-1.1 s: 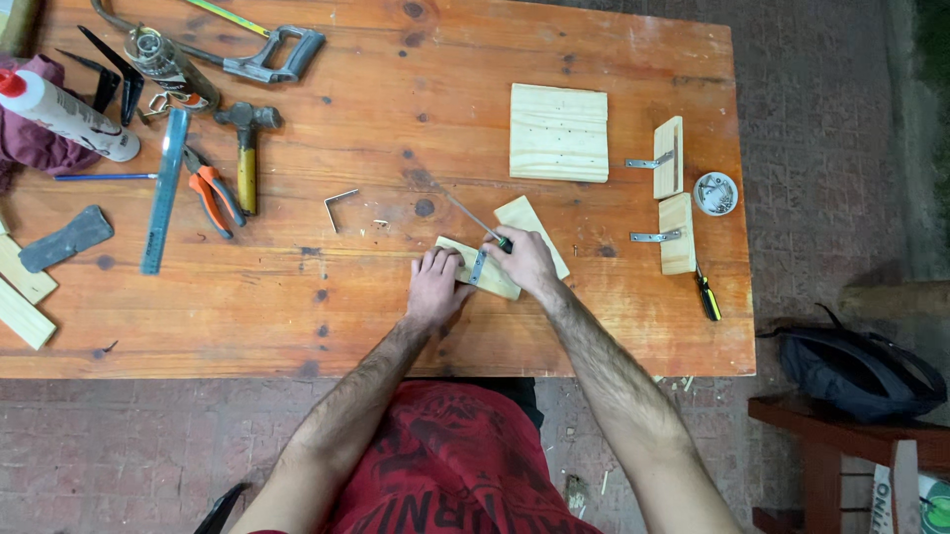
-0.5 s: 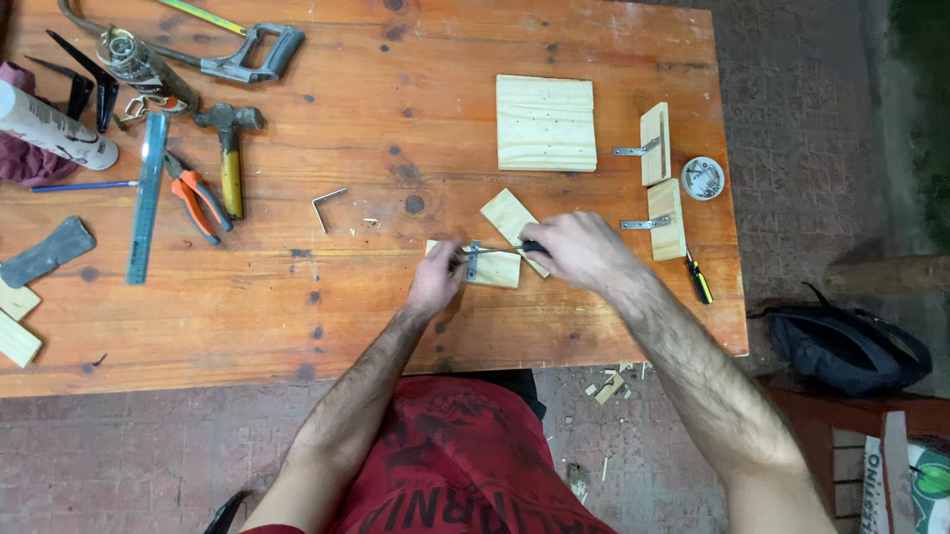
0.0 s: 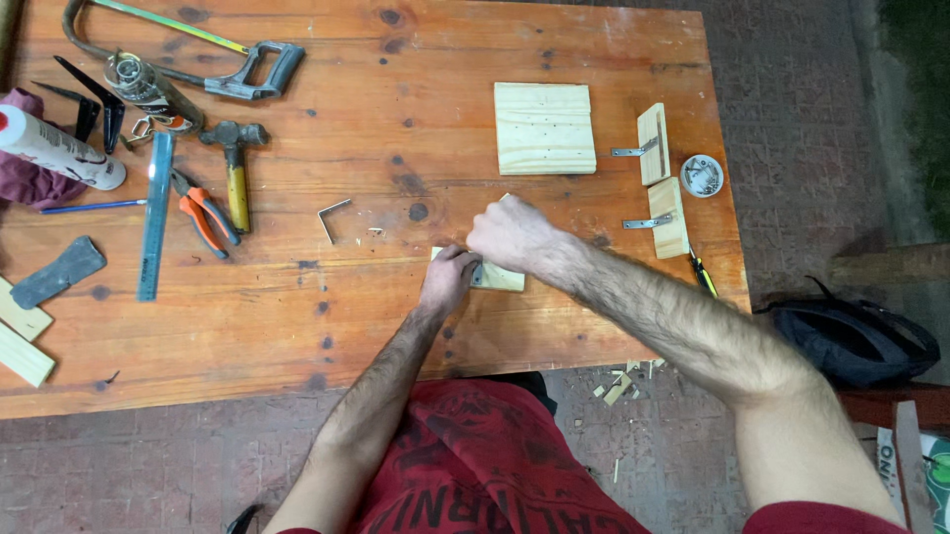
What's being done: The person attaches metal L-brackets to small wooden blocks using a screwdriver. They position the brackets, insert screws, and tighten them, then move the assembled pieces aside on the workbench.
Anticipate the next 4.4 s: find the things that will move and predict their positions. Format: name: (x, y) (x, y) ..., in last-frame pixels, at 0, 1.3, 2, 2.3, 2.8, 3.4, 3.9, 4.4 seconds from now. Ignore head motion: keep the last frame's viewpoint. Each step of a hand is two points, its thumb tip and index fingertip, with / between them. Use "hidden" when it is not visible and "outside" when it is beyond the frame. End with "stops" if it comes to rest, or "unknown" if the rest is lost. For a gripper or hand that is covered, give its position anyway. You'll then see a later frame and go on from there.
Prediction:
small wooden block with metal L-bracket: (478, 270) (470, 269) (479, 269) (478, 271) (474, 273) (446, 267) (458, 251) (500, 247)
screwdriver with black and green handle: hidden hidden (492, 264) (527, 255) (548, 284) (494, 272) (480, 306) (480, 306)
left hand: (477, 263)/(481, 258) (470, 270)/(469, 265) (481, 287)/(478, 277) (478, 293)/(478, 275) (479, 292)/(471, 282) (452, 283)/(443, 274) (450, 259)/(454, 259) (483, 260)/(488, 256)
right hand: (489, 239)/(493, 247) (478, 257)/(480, 265) (507, 260)/(504, 256) (536, 267)/(541, 254) (535, 309)/(537, 288) (487, 294)/(500, 276) (450, 265)/(469, 243) (497, 260)/(509, 243)

